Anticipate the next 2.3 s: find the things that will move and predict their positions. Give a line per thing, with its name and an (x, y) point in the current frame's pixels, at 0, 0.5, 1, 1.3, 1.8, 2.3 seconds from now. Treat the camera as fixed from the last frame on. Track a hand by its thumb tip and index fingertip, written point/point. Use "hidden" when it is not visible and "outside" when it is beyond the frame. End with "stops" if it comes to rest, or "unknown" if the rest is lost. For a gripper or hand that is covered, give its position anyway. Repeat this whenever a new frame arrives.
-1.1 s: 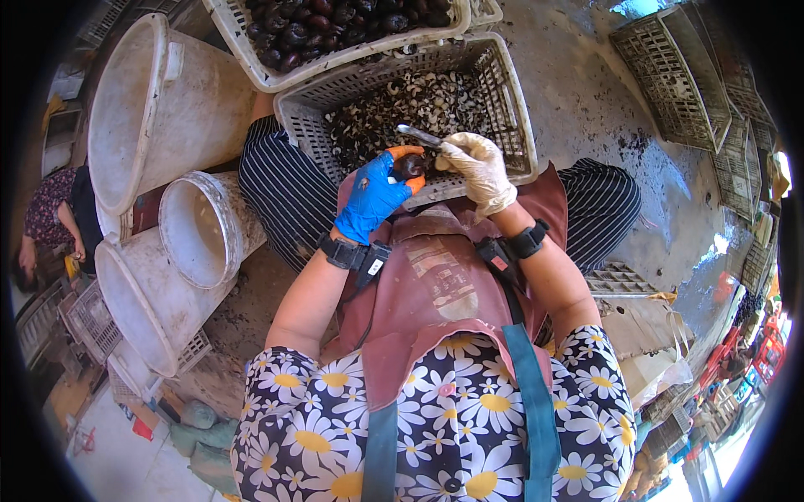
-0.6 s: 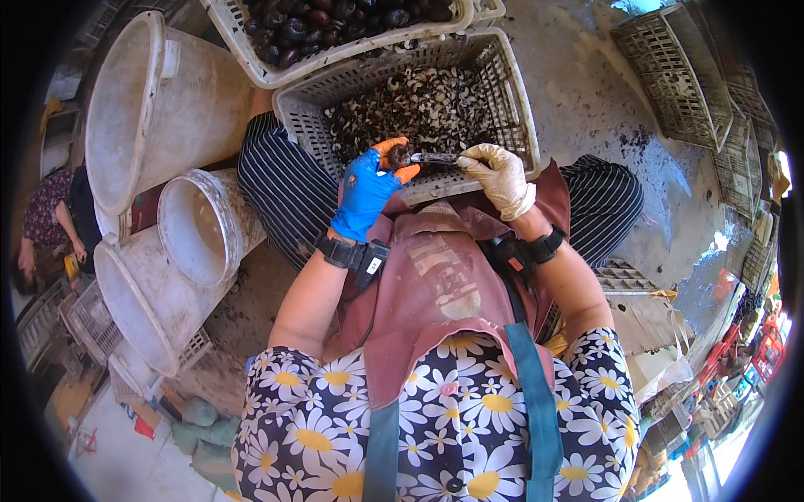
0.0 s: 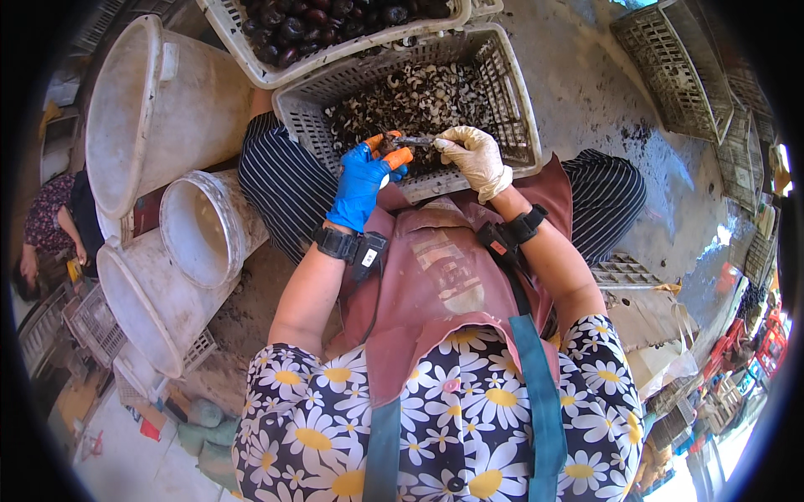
water chestnut: (389, 146) (403, 159) (406, 146) (411, 155) (417, 157) (425, 165)
small metal peeling knife: (422, 142) (437, 151) (435, 124) (417, 152) (428, 153) (458, 137)
left hand: (402, 152)/(401, 135) (414, 171)/(415, 153) (420, 162)/(415, 138) (424, 168)/(419, 144) (429, 172)/(424, 148) (437, 181)/(434, 157)
right hand: (437, 144)/(438, 142) (449, 149)/(451, 146) (450, 131)/(452, 129) (439, 156)/(441, 149) (443, 156)/(445, 149) (469, 143)/(472, 142)

